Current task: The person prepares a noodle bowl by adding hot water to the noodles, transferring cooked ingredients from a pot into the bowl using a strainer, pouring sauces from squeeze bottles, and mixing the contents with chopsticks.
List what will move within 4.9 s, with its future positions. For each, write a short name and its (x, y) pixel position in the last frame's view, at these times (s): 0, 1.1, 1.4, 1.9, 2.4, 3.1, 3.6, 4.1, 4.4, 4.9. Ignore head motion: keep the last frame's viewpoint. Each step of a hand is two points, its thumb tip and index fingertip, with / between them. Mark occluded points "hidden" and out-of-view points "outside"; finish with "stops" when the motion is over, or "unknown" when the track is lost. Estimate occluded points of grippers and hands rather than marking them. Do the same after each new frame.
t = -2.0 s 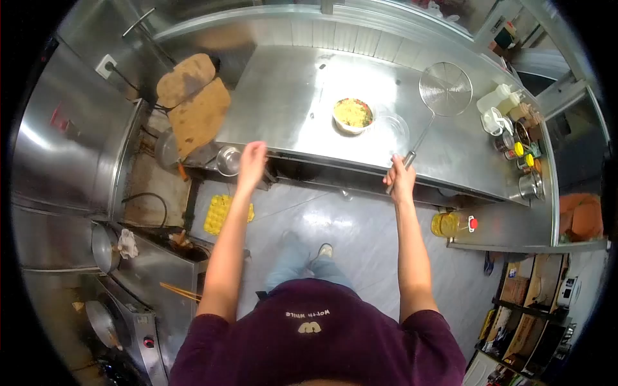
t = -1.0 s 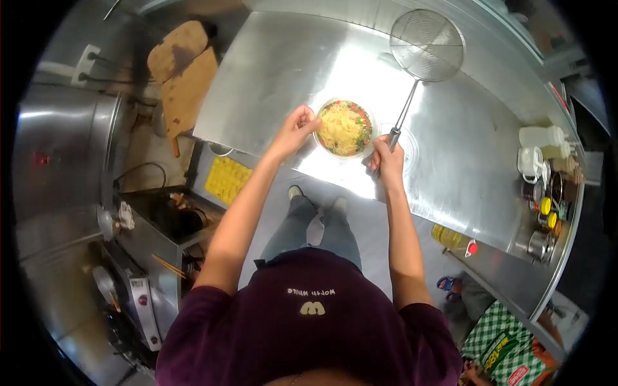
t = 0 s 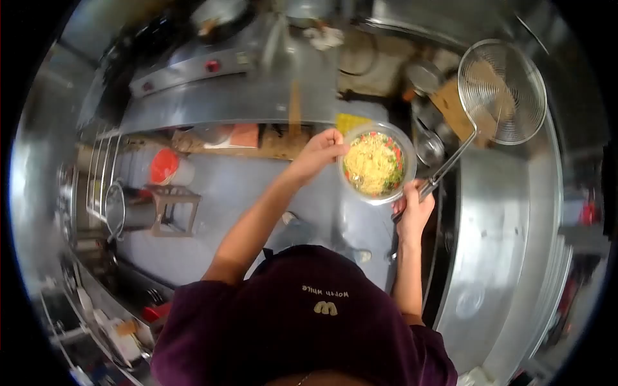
clear plastic noodle bowl: (376, 162) (258, 73) (255, 69) (238, 70) (231, 67) (257, 58) (320, 63) (422, 59) (451, 40) (460, 19)
wire skimmer strainer: (496, 101) (309, 8) (301, 7) outside (223, 7) outside stops
red tap handle: (588, 212) (588, 212) (588, 212) (588, 212) (588, 212) (588, 212) (588, 212) (588, 212) (588, 212) outside
left hand: (347, 147)/(339, 147) (244, 82)/(247, 76) (243, 79)/(253, 77) (225, 78)/(236, 76) (219, 76)/(230, 74) (242, 64)/(253, 62) (300, 58)/(313, 60) (402, 33)/(408, 48) outside outside
right hand: (409, 183)/(407, 186) (286, 75)/(286, 79) (279, 68)/(279, 70) (258, 15)/(264, 9) (231, 13)/(242, 10) (275, 1)/(291, 6) (343, 75)/(335, 82) (439, 78)/(426, 78) (466, 57)/(453, 59) (474, 33)/(460, 37)

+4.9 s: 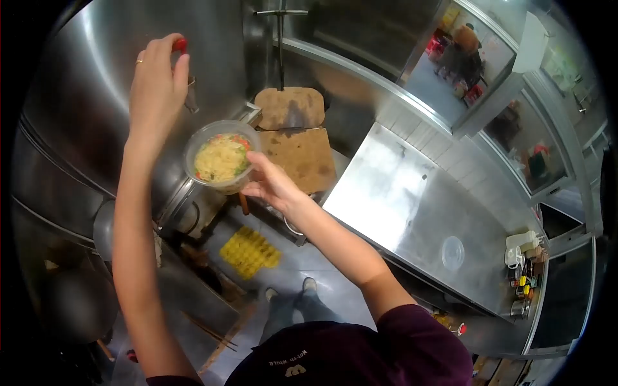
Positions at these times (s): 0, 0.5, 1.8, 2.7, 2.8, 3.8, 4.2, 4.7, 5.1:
clear plastic noodle bowl: (222, 156) (212, 150) (213, 146) (223, 160) (228, 155) (220, 148) (201, 164) (220, 166) (241, 233)
red tap handle: (179, 44) (180, 48) (184, 46) (175, 63) (185, 55) (162, 62) (154, 65) (157, 80) (180, 85)
right hand: (252, 153)/(242, 163) (239, 146)/(231, 157) (238, 141)/(231, 152) (253, 152)/(248, 162) (259, 148)/(254, 155) (249, 145)/(239, 155) (228, 158)/(222, 165) (255, 154)/(245, 168) (276, 210)/(267, 212)

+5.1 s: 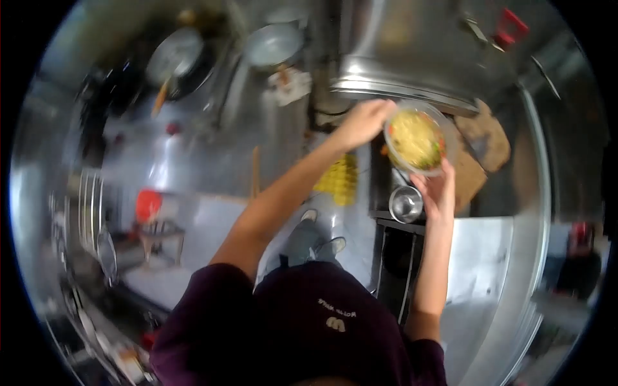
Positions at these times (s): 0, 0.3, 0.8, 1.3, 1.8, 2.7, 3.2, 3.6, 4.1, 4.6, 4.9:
clear plastic noodle bowl: (418, 138) (353, 176) (280, 156) stops
pair of wooden chopsticks: (256, 174) (256, 174) (256, 174) (255, 169) (244, 168) (289, 175) (302, 173) (303, 167) (263, 181) (285, 177) (302, 172)
left hand: (392, 107)/(396, 112) (329, 157)/(334, 157) (265, 160)/(269, 156) (267, 184)/(259, 179) (241, 176)/(239, 175) (263, 170)/(262, 168) (266, 173)/(266, 172) (262, 172)/(264, 173) (246, 177)/(249, 177) stops
right hand: (446, 160)/(430, 153) (382, 187)/(374, 179) (308, 157)/(307, 159) (322, 181)/(322, 181) (306, 174)/(306, 169) (322, 175)/(320, 171) (327, 167)/(324, 167) (340, 164)/(335, 163) (300, 181)/(297, 173) (316, 175)/(313, 170) (328, 161)/(322, 164)

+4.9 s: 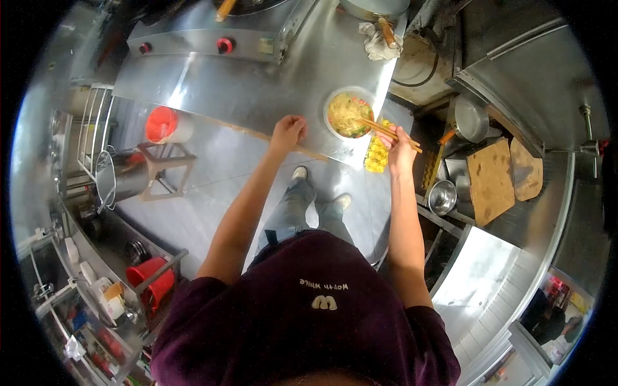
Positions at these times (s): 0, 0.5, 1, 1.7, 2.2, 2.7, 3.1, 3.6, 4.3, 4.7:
metal saucepan with wooden handle: (227, 6) (227, 6) (227, 6) (227, 6) (227, 6) (227, 6) (227, 6) (227, 6) (227, 6) outside
pair of wooden chopsticks: (389, 133) (397, 122) (380, 134) (394, 127) (391, 131) (384, 136) (406, 126) (363, 100) (419, 76) (291, 6)
left hand: (302, 120)/(304, 121) (289, 118)/(293, 120) (304, 110)/(313, 116) (296, 112)/(309, 120) (293, 114)/(308, 121) (299, 115)/(314, 123) (286, 118)/(303, 124) (262, 109)/(279, 112) (216, 58)/(228, 64) (233, 9)/(244, 14)
right hand: (400, 127)/(391, 127) (421, 126)/(412, 124) (378, 129)/(373, 125) (413, 128)/(403, 127) (401, 125)/(395, 121) (396, 131)/(389, 131) (423, 122)/(412, 121) (371, 99)/(366, 99) (417, 56)/(413, 64) (254, 6)/outside

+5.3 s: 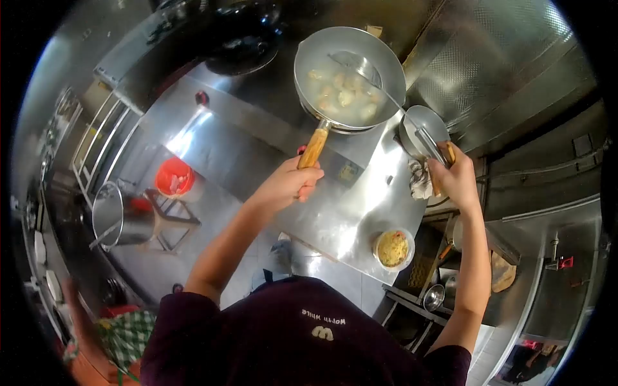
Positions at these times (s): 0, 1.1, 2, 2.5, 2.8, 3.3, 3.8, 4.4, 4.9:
wire skimmer strainer: (360, 72) (350, 244) (394, 241) (427, 237) (424, 242) (415, 237) (434, 229) (390, 251) (410, 244)
metal saucepan with wooden handle: (349, 79) (345, 242) (382, 250) (371, 231) (361, 227) (357, 235) (361, 240) (366, 247) (370, 242)
pair of wooden chopsticks: (445, 164) (440, 322) (409, 339) (421, 336) (415, 330) (413, 307) (427, 319) (416, 331) (419, 341)
left hand: (322, 173)/(320, 168) (295, 321)/(292, 317) (345, 319)/(341, 319) (341, 298)/(337, 299) (334, 296)/(328, 295) (329, 306)/(325, 303) (331, 310)/(326, 307) (335, 316)/(331, 314) (341, 312)/(337, 309)
right hand: (432, 161)/(437, 144) (424, 318)/(423, 309) (415, 321)/(406, 314) (433, 317)/(424, 308) (422, 311)/(419, 305) (408, 307)/(414, 299) (424, 309)/(428, 298) (409, 315)/(407, 310) (429, 321)/(420, 315)

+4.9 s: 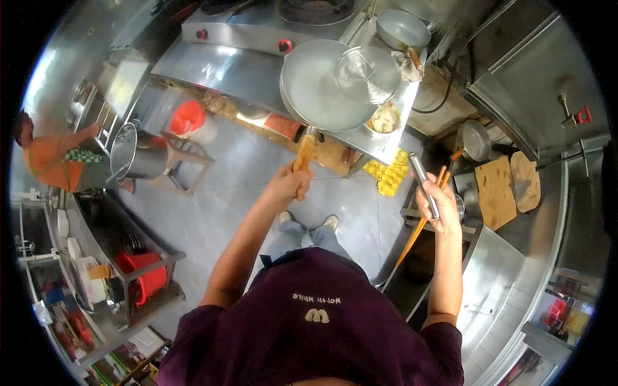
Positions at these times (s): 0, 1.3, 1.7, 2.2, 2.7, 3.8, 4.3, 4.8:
wire skimmer strainer: (370, 80) (398, 70) (345, 40) outside outside outside outside outside
metal saucepan with wooden handle: (328, 86) (327, 84) (322, 39) outside outside outside stops
pair of wooden chopsticks: (423, 218) (433, 204) (407, 144) (396, 14) (363, 20) (371, 21) (369, 24) (398, 38)
left hand: (313, 173)/(309, 172) (311, 167)/(305, 166) (306, 119)/(305, 118) (283, 32)/(280, 34) (289, 12)/(284, 13) (301, 6)/(296, 9) (289, 2)/(295, 9) (274, 13)/(287, 18)
right hand: (427, 182)/(414, 177) (426, 181)/(426, 167) (388, 116)/(388, 110) (362, 9)/(362, 1) (346, 21)/(337, 4) (349, 19)/(345, 3) (372, 4)/(374, 5) (397, 23)/(400, 23)

